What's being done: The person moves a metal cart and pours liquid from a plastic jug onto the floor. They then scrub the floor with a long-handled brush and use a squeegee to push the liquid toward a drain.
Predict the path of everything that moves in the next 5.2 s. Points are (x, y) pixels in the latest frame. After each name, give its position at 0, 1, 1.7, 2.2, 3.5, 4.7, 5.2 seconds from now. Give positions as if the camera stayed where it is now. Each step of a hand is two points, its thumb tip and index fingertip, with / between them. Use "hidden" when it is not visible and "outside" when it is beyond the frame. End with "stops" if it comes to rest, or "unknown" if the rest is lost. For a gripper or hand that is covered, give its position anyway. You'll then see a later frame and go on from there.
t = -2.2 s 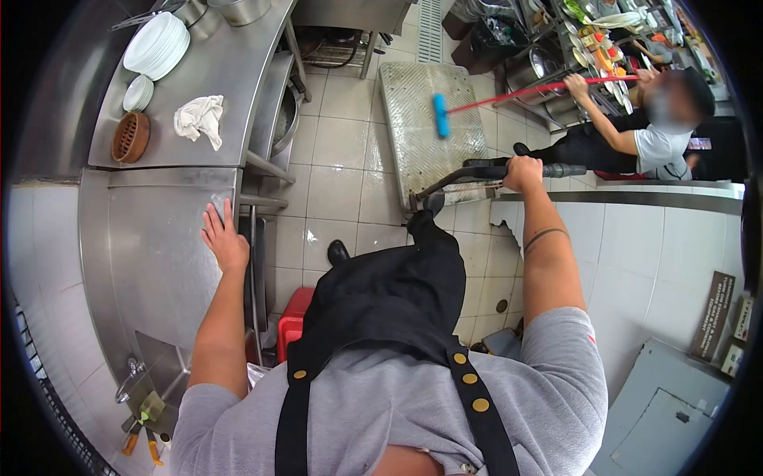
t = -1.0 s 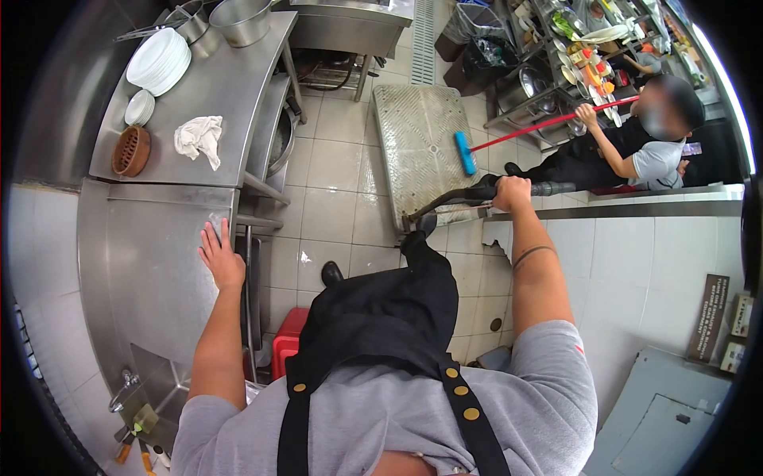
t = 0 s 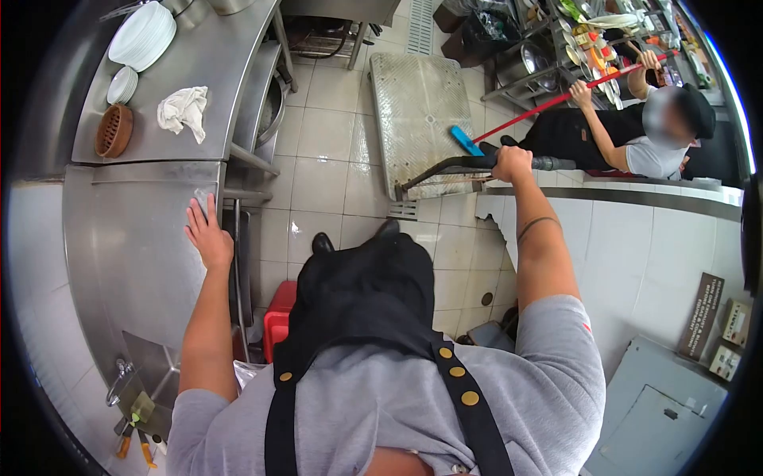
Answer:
metal platform cart with black handle: (423, 124) (466, 96) (480, 81) (478, 83) (472, 92) stops
left hand: (216, 234)/(209, 194) (248, 90)/(254, 59) (250, 80)/(265, 52) stops
right hand: (501, 170)/(502, 164) (486, 157)/(501, 163) (490, 163)/(505, 172) (530, 156)/(537, 165) (531, 196)/(536, 199) stops

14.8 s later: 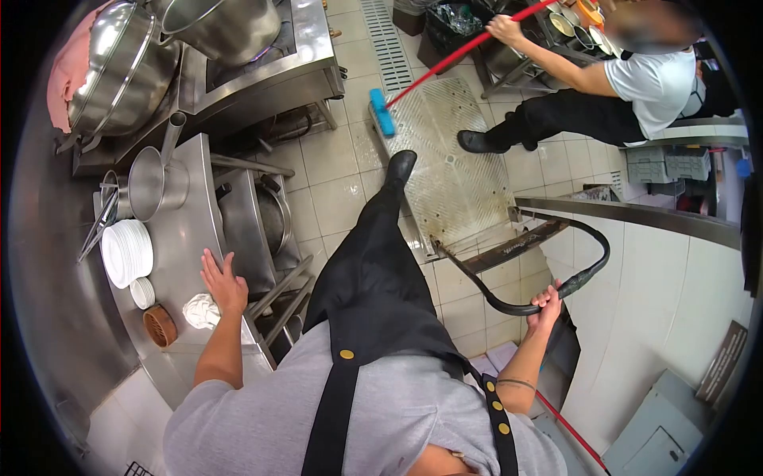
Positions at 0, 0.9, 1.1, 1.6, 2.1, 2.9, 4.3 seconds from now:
left hand: (234, 280)/(228, 254) (235, 279)/(229, 254) (235, 279)/(229, 254) (235, 280)/(229, 254) (234, 281)/(229, 255) (235, 283)/(230, 256) (313, 261)/(318, 233)

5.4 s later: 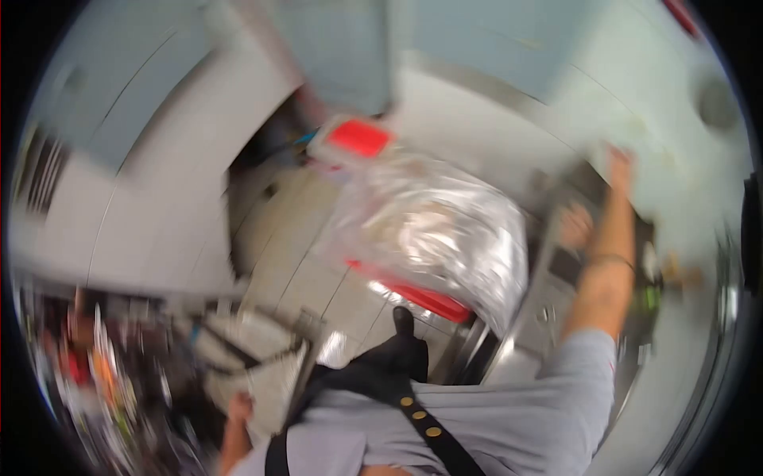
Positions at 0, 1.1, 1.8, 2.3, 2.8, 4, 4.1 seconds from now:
metal platform cart with black handle: (250, 363) (250, 363) (232, 365) (222, 359) (216, 349) (183, 334) (177, 322)
translucent plastic jug: (620, 145) (516, 169) (258, 289) (265, 308) (284, 302) (281, 278) (289, 279)
left hand: (252, 401)/(251, 395) (201, 368)/(198, 368) (196, 348)/(183, 349) (199, 353)/(185, 353) (205, 358)/(193, 361) (186, 355)/(169, 348) (197, 338)/(186, 328)
right hand: (609, 158)/(609, 146) (564, 138)/(563, 163) (259, 286)/(268, 284) (263, 319)/(271, 312) (280, 326)/(286, 318) (279, 282)/(293, 279) (288, 284)/(302, 280)

